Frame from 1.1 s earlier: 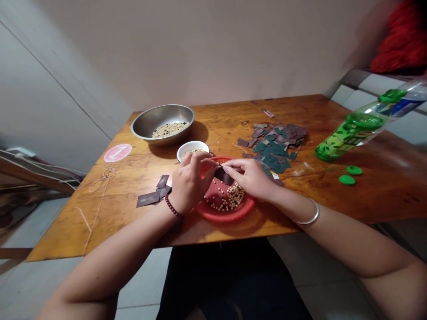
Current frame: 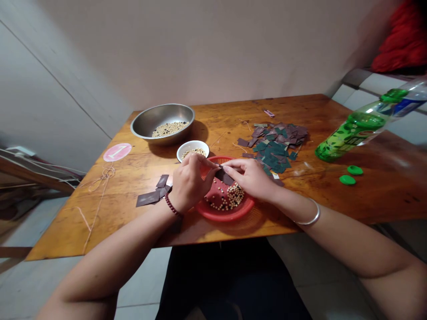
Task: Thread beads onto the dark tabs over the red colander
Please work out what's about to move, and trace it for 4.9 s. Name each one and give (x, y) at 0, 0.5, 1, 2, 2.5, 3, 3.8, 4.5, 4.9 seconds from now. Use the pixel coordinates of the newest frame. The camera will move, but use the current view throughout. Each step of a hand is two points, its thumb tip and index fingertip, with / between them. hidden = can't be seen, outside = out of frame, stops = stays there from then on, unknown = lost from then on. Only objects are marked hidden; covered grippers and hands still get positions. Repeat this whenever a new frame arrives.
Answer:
dark brown rectangular tab: (225, 176) (225, 177) (226, 177) (225, 165) stops
left hand: (216, 169)/(208, 164) (218, 170)/(208, 170) (217, 171)/(208, 172) (200, 157)/(191, 150) (187, 156)/(189, 151) (195, 159)/(196, 165) (195, 158)/(197, 155) (199, 157)/(200, 159) (201, 157)/(199, 162)
right hand: (224, 168)/(216, 169) (224, 169)/(217, 170) (225, 169)/(216, 170) (229, 160)/(221, 160) stops

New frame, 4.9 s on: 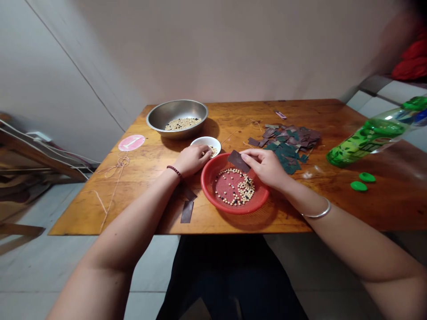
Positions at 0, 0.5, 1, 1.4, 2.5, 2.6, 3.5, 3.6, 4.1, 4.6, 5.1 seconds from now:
dark brown rectangular tab: (239, 162) (239, 162) (239, 162) (239, 163) (237, 171) (237, 171) (233, 173) (233, 171) (234, 171) (234, 170) (233, 167)
left hand: (213, 152)/(209, 157) (212, 153)/(212, 154) (213, 153)/(211, 155) (213, 153)/(211, 152) (233, 165)/(230, 156) (233, 165)/(232, 155) (231, 165)/(226, 153) (231, 164)/(225, 152) (230, 163)/(225, 156) (230, 164)/(226, 156) (229, 161)/(222, 152)
right hand: (241, 156)/(235, 158) (241, 157)/(235, 158) (241, 156)/(235, 158) (241, 157)/(235, 159) (238, 165)/(233, 152) stops

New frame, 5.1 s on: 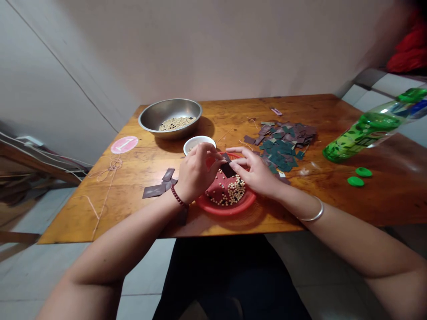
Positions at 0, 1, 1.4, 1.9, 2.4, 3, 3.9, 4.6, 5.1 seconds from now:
right hand: (230, 166)/(226, 153) (229, 168)/(224, 171) (229, 167)/(224, 171) (229, 168)/(223, 172) (229, 168)/(224, 172) (229, 167)/(224, 172) (230, 167)/(225, 171) (230, 168)/(225, 172) (231, 165)/(226, 167)

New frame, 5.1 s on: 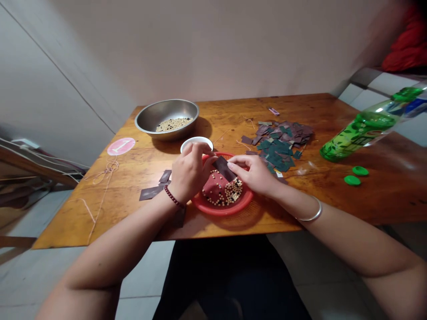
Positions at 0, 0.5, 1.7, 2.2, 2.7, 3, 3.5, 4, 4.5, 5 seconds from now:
dark brown rectangular tab: (224, 169) (227, 166) (227, 166) (227, 165) (227, 166) (228, 165) (227, 165) (225, 180) (227, 173) (229, 171)
left hand: (214, 159)/(209, 153) (198, 146)/(196, 137) (201, 154)/(195, 159) (202, 159)/(197, 162) (200, 163)/(197, 163) (201, 163)/(197, 162) (193, 156)/(191, 155) (223, 171)/(225, 169) (221, 165)/(226, 157) (221, 169)/(230, 158)
right hand: (228, 166)/(223, 169) (230, 163)/(226, 165) (230, 162)/(227, 166) (230, 162)/(226, 165) (229, 162)/(226, 166) (230, 163)/(226, 165) (230, 162)/(227, 165) (223, 176)/(218, 178) (225, 169)/(222, 169) (226, 164)/(223, 168)

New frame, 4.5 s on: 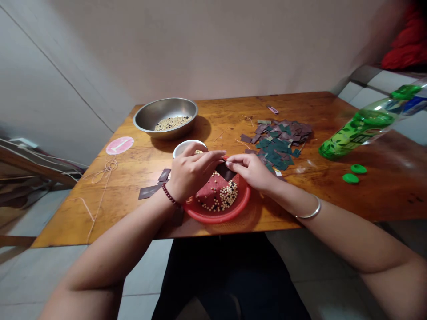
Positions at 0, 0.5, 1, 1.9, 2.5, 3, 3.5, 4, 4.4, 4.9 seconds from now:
left hand: (219, 163)/(224, 154) (219, 167)/(228, 156) (221, 164)/(222, 148) (219, 165)/(212, 155) (219, 165)/(211, 157) (220, 164)/(212, 159) (219, 163)/(211, 161) (219, 162)/(211, 162) (215, 159)/(207, 159) (221, 164)/(213, 159)

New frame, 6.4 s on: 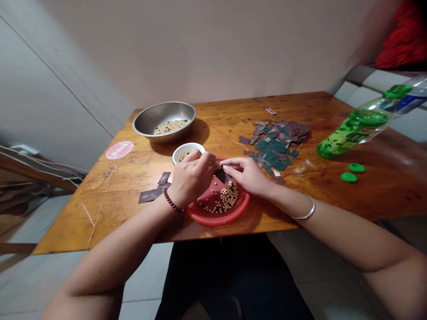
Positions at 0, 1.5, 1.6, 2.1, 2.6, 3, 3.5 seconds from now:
dark brown rectangular tab: (222, 174) (223, 173) (221, 170) (222, 170) (225, 163) stops
left hand: (217, 165)/(211, 164) (215, 165)/(210, 162) (212, 161)/(206, 158) (214, 164)/(209, 159) (209, 159)/(207, 153) (185, 144)/(182, 134) (196, 159)/(189, 155)
right hand: (223, 169)/(216, 165) (222, 167)/(215, 164) (222, 168)/(215, 164) (224, 167)/(216, 164) (227, 161)/(221, 157) stops

